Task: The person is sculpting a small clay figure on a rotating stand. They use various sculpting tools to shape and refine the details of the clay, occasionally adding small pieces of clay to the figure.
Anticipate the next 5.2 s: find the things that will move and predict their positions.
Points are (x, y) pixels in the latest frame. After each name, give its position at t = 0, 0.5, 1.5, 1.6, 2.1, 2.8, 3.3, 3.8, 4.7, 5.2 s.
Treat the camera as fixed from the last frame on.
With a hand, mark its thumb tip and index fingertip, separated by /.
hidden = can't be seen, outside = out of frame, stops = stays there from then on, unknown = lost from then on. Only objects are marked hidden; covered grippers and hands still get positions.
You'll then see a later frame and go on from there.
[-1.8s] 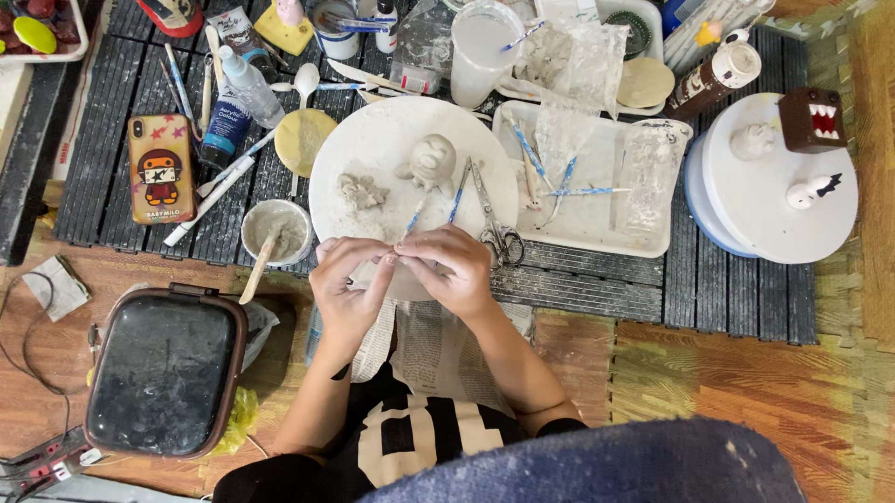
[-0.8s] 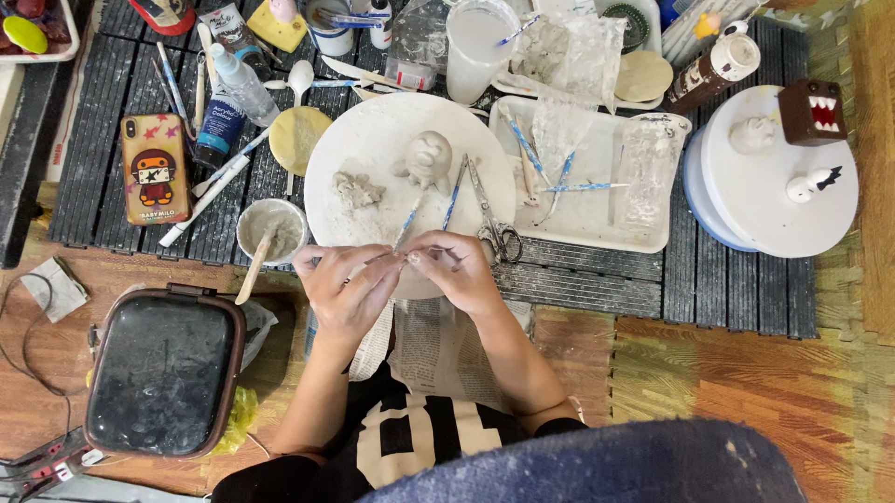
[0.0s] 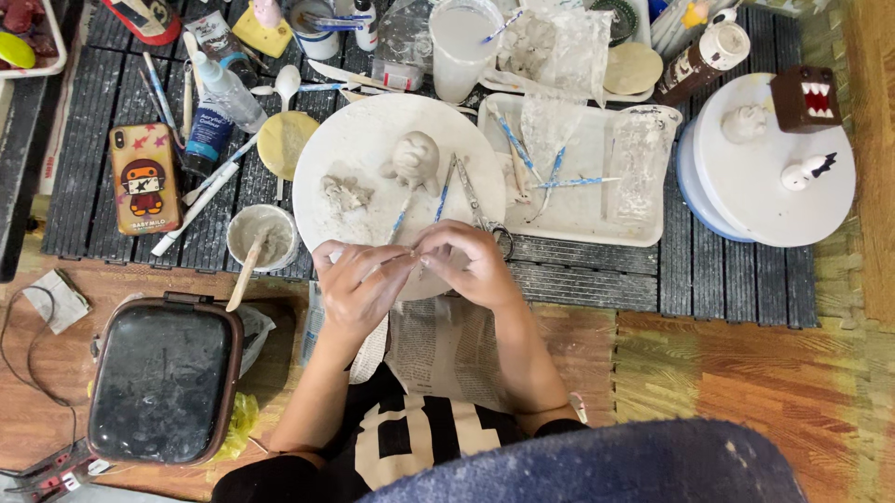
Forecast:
small piece of gray clay: (417, 253) (436, 167) (425, 209) (426, 209) (430, 212) (442, 153) (435, 151) stops
left hand: (411, 261)/(407, 258) (400, 245)/(394, 226) (419, 218)/(417, 209) (420, 219)/(417, 211) (420, 221)/(418, 214) (407, 216)/(404, 211) stops
right hand: (425, 259)/(424, 252) (440, 169)/(445, 166) (430, 217)/(435, 204) (430, 217)/(435, 205) (438, 220)/(440, 210) (456, 171)/(447, 154) (452, 160)/(442, 151) stops

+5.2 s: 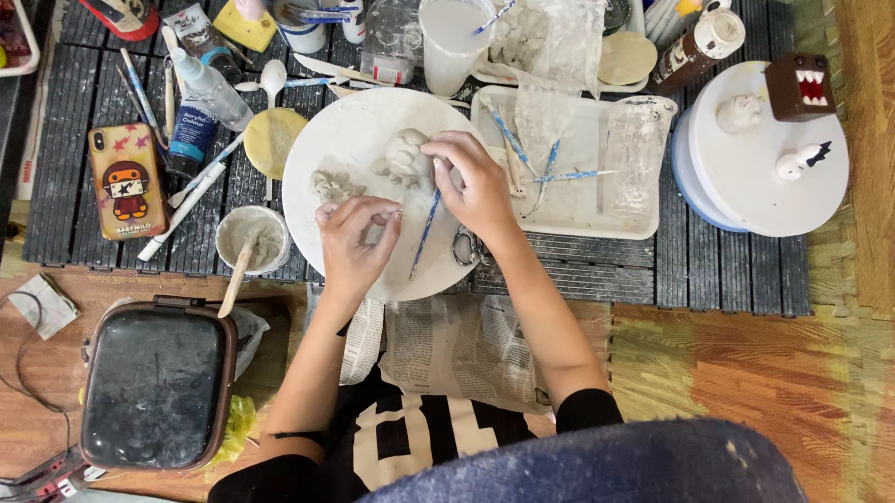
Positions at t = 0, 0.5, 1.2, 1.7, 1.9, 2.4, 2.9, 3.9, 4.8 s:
small piece of gray clay: (421, 148) (415, 202) (425, 206) (425, 210) (422, 210) (427, 209) (427, 211) stops
left hand: (398, 218)/(396, 213) (409, 210)/(407, 203) (418, 215)/(413, 207) (417, 216)/(412, 210) (415, 214)/(409, 209) (420, 217)/(412, 214) stops
right hand: (438, 161)/(426, 147) (424, 205)/(426, 195) (433, 207)/(431, 201) (431, 212)/(429, 204) (432, 215)/(429, 207) (435, 211)/(431, 206) (432, 213)/(432, 205) (435, 217)/(428, 213) (435, 219)/(431, 214)

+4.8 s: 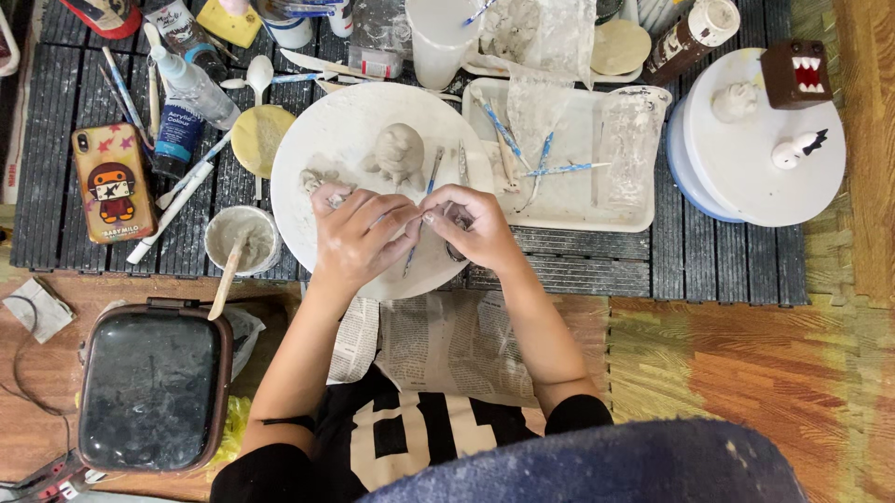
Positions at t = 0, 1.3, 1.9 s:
small piece of gray clay: (422, 215) (410, 152) (416, 147)
left hand: (414, 212)/(410, 210) (407, 162)/(399, 131) (410, 159)/(402, 132)
right hand: (429, 216)/(425, 211) (417, 155)/(422, 150) (419, 154)/(422, 138)

